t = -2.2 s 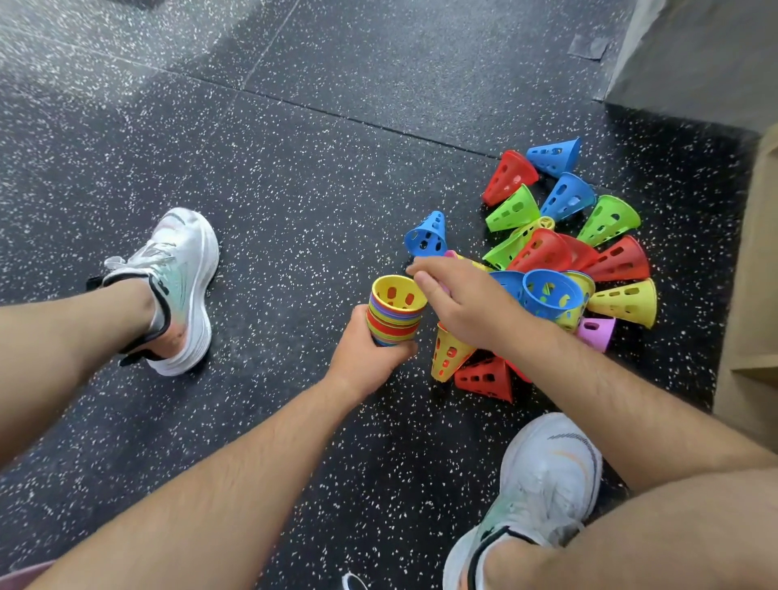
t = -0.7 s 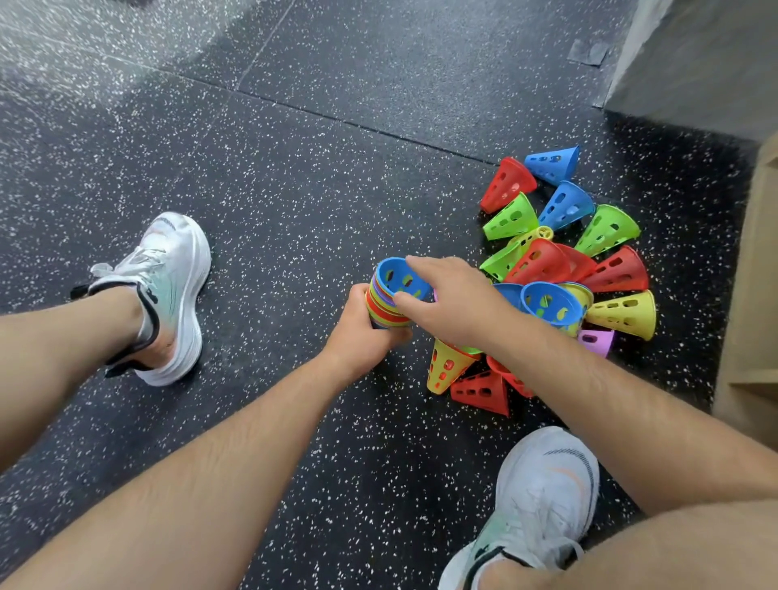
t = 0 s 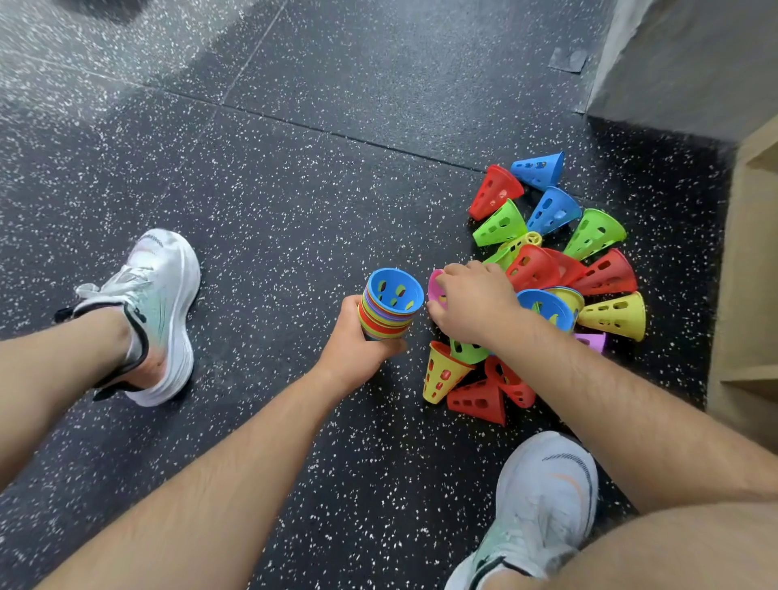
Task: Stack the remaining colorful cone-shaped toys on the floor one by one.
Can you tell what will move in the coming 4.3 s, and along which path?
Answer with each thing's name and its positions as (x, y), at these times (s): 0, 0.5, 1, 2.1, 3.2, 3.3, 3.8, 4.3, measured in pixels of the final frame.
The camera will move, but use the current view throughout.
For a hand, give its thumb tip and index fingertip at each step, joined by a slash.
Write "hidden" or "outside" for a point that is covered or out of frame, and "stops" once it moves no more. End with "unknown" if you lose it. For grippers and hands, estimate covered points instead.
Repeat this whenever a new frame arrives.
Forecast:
stack of colorful cones: (389, 308) (390, 307) (389, 313) (386, 327) (369, 328) (352, 333) (328, 333) (356, 322)
pink cone nested in yellow cone: (438, 287) (442, 235) (405, 293) (396, 310) hidden hidden hidden hidden
yellow cone with red cone inside: (442, 372) (442, 372) (442, 372) (433, 357) (373, 309) (353, 314) (323, 312) (359, 302)
blue cone: hidden hidden (342, 316) (342, 316) (342, 316) (342, 316) (313, 313) (348, 254)
left hand: (401, 344)/(376, 307) (402, 345)/(376, 308) (400, 349)/(379, 310) (396, 369)/(372, 328) (383, 372)/(357, 334) (372, 376)/(342, 343) (354, 369)/(322, 344) (374, 364)/(344, 335)
right hand: (430, 298)/(443, 289) (427, 260)/(462, 229) (399, 313)/(407, 270) (440, 331)/(440, 333) (411, 309)/(401, 294) (407, 304)/(391, 293) (388, 321)/(366, 316) (417, 256)/(415, 253)

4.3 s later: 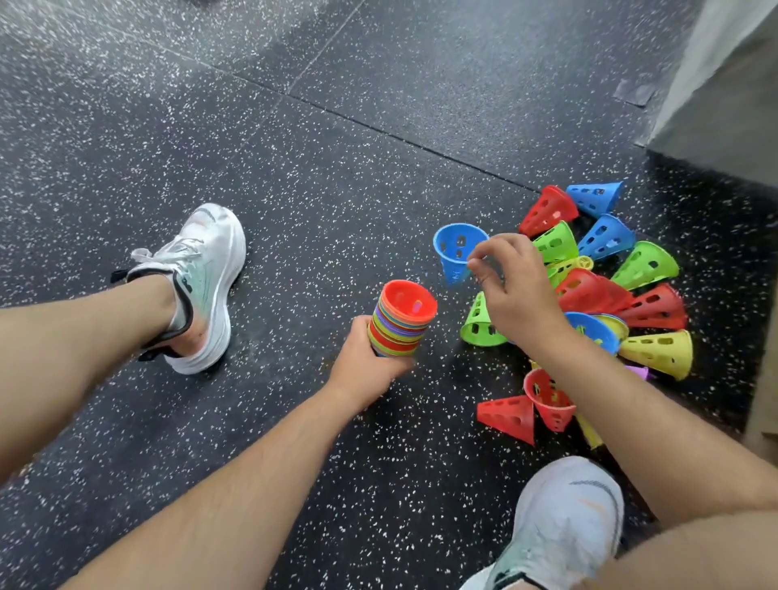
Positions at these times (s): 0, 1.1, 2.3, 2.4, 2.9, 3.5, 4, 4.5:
stack of colorful cones: (400, 321) (433, 309) (435, 310) (435, 310) (436, 317) (493, 347) (500, 351) (494, 348)
blue cone: (459, 249) (494, 296) (486, 298) (486, 300) hidden hidden hidden hidden
green cone: (483, 322) (483, 322) (525, 277) (519, 285) (465, 300) (520, 337) (530, 343) (518, 332)
blue cone: (591, 332) (591, 332) (591, 332) (591, 332) (591, 332) (582, 345) (594, 331) (559, 326)
left hand: (413, 364)/(385, 332) (453, 354)/(427, 303) (449, 348)/(424, 303) (448, 348)/(425, 305) (450, 354)/(431, 308) (499, 389)/(485, 339) stops
right hand: (474, 264)/(472, 261) (470, 310)/(469, 282) (505, 284)/(536, 253) (506, 281)/(529, 253) (452, 319)/(466, 275) (580, 352)/(580, 333) (590, 353)/(592, 346) (575, 339)/(575, 306)

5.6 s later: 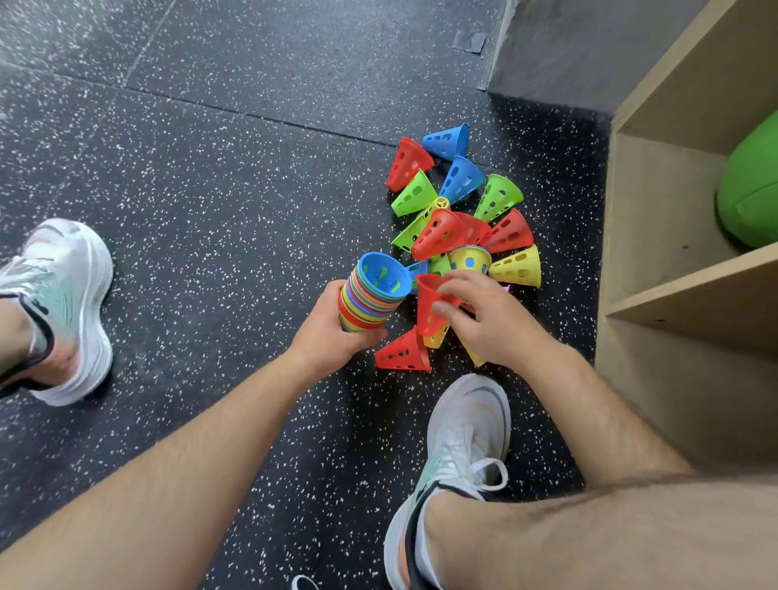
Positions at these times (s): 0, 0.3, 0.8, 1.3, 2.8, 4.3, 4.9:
stack of colorful cones: (371, 296) (372, 296) (368, 298) (373, 299) (376, 296) (375, 302) (391, 313)
red cone: (434, 304) (439, 267) (382, 276) (386, 280) hidden hidden hidden
red cone: (404, 354) (404, 354) (404, 354) (400, 355) (391, 278) hidden hidden
yellow cone: (436, 337) (436, 337) (436, 337) (436, 337) (436, 337) (400, 271) (415, 300)
left hand: (382, 335)/(359, 289) (385, 335)/(361, 291) (388, 334)/(363, 294) (384, 339)/(360, 294) (385, 337)/(362, 292) (386, 341)/(364, 294) (395, 354)/(377, 303)
right hand: (435, 307)/(435, 299) (449, 262)/(449, 247) (379, 318)/(384, 277) (400, 350)/(424, 349) (449, 296)/(445, 285) (412, 286)/(414, 284) (482, 320)/(515, 339)

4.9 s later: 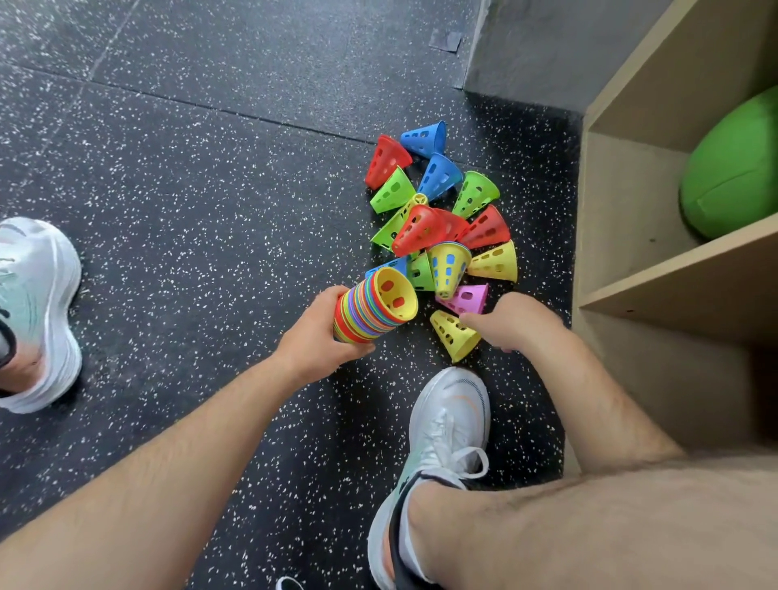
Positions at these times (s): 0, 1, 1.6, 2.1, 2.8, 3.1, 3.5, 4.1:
stack of colorful cones: (371, 309) (361, 298) (361, 294) (365, 302) (370, 308) (371, 307) stops
yellow cone: (393, 294) (380, 280) hidden hidden hidden hidden hidden hidden
yellow cone: (455, 335) (433, 225) (377, 275) (387, 286) (394, 293) hidden hidden hidden
light purple cone: (467, 299) (467, 299) (467, 299) (447, 318) (432, 267) (399, 286) (402, 290) (406, 293)
yellow cone with blue cone inside: (449, 268) (449, 268) (449, 268) (449, 268) (449, 268) (449, 268) (453, 289) (453, 303)
left hand: (375, 349)/(357, 299) (367, 340)/(348, 292) (366, 339)/(344, 290) (370, 344)/(351, 296) (375, 350)/(356, 298) stops
right hand: (461, 314)/(493, 332) (463, 235)/(462, 227) (440, 302)/(440, 289) (462, 310)/(457, 305) (449, 255)/(445, 238) (392, 297)/(397, 278) (449, 297)/(459, 272) (456, 298)/(458, 292)

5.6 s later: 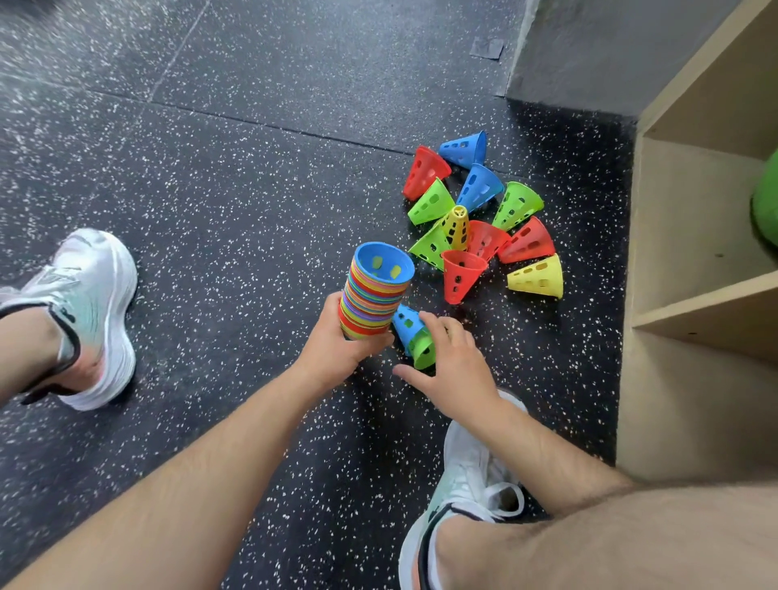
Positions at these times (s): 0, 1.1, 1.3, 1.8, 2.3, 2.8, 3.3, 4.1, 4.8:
stack of colorful cones: (373, 293) (383, 306) (384, 314) (394, 304) (414, 282) (436, 262) (446, 269) (452, 275) (437, 261)
yellow cone with blue cone inside: (383, 265) (397, 282) hidden hidden hidden hidden hidden hidden hidden
blue cone with green cone inside: (415, 337) (437, 260) (413, 284) (413, 280) (429, 259) hidden hidden hidden hidden
red cone: (461, 275) hidden hidden (458, 274) (487, 257) (478, 225) (457, 248) (466, 259) hidden
yellow cone: (537, 277) (537, 277) (537, 277) (537, 277) (537, 277) (537, 277) (537, 277) (549, 260) (452, 234)
left hand: (386, 344)/(363, 308) (389, 354)/(366, 311) (395, 358)/(375, 311) (397, 352)/(378, 305) (415, 331)/(398, 288) (441, 306)/(435, 276) (451, 315)/(428, 269) (450, 322)/(434, 272) (445, 312)/(420, 268)
right hand: (397, 365)/(424, 315) (451, 283)/(462, 197) (404, 305)/(400, 236) (454, 278)/(468, 243) (489, 256)/(505, 276) (469, 233)/(485, 195) (490, 231)/(497, 202) (566, 258)/(555, 264) (479, 231)/(492, 182)

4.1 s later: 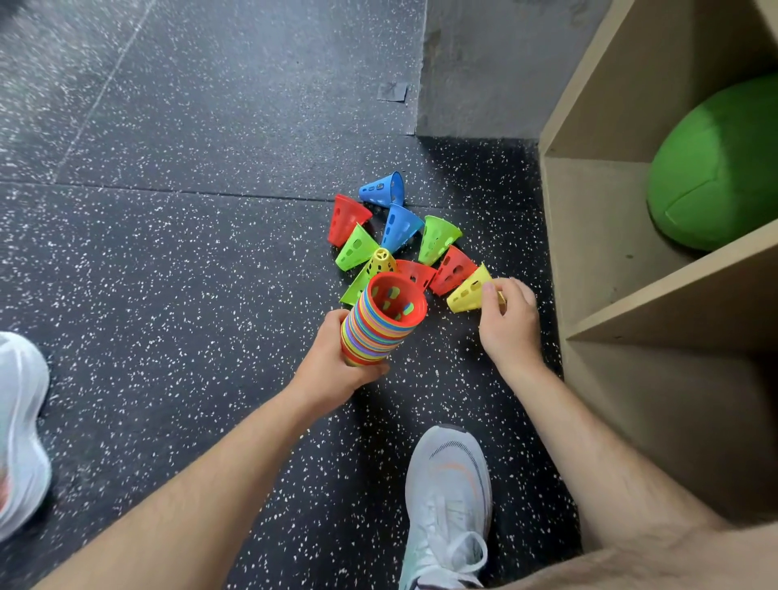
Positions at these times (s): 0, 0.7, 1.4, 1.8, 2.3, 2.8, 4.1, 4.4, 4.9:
stack of colorful cones: (381, 321) (364, 309) (363, 306) (363, 305) (355, 306) (300, 328) (312, 326) (327, 330) (367, 324)
yellow cone: (472, 291) (375, 280) (371, 278) (370, 276) hidden hidden hidden hidden hidden
red cone: (416, 274) (416, 274) (407, 297) (410, 225) (357, 269) (304, 297) hidden hidden hidden
red cone: (452, 270) (452, 270) (452, 270) (452, 270) (452, 270) (452, 270) (452, 270) (456, 289) (461, 317)
green cone: (356, 288) hidden hidden hidden hidden (351, 306) (312, 290) (343, 299) (390, 295)
left hand: (386, 369)/(362, 321) (379, 361)/(349, 319) (380, 358)/(346, 315) (376, 358)/(345, 315) (374, 358)/(340, 316) (320, 377)/(290, 342) (329, 372)/(299, 336) (335, 378)/(308, 340) (366, 375)/(347, 332)
right hand: (487, 286)/(480, 292) (381, 286)/(390, 233) (420, 292)/(422, 289) (439, 228)/(436, 223) (368, 284)/(363, 267) (357, 318)/(339, 285) (329, 308)/(321, 299) (387, 292)/(385, 269) (454, 327)/(467, 299)

